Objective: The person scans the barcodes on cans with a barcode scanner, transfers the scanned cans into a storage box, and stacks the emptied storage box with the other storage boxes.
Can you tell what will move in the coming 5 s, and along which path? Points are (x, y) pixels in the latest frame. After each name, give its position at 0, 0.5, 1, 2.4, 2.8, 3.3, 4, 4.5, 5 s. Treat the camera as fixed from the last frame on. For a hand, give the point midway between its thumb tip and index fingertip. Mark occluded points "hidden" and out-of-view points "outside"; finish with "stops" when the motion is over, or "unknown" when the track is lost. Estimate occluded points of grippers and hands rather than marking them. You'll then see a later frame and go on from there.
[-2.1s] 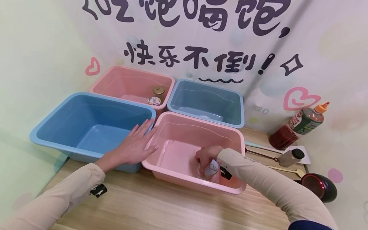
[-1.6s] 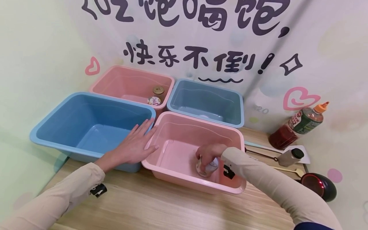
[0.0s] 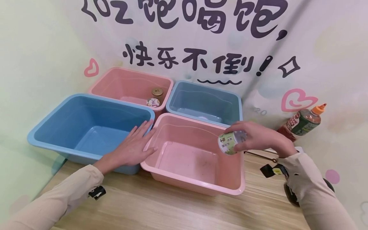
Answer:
small can with green and white label: (231, 142) (263, 146) (283, 166) (283, 153) (259, 126) (228, 108) (192, 104) (186, 106) (183, 107)
right hand: (227, 143) (259, 146) (278, 165) (279, 153) (257, 126) (226, 109) (191, 104) (184, 107) (181, 108)

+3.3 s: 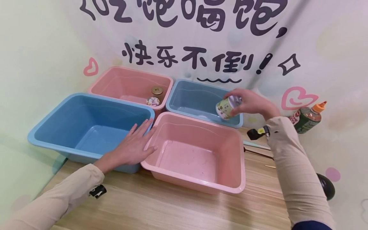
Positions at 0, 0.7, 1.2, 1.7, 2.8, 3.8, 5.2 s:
small can with green and white label: (228, 107) (192, 103) (185, 104) (183, 106) (184, 110) hidden hidden
left hand: (157, 137) (156, 136) (156, 136) (157, 125) stops
right hand: (226, 107) (191, 103) (184, 106) (181, 107) (182, 113) (184, 115) (225, 121)

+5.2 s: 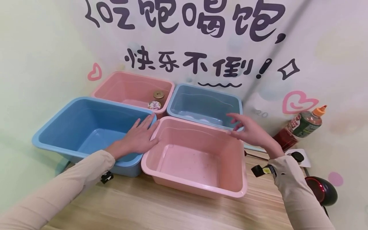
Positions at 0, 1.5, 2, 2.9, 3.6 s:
pink plastic storage box: (195, 158) (195, 158) (203, 160) (208, 162) (218, 151)
right hand: (225, 124) (235, 153) (242, 155) (249, 157) (283, 144)

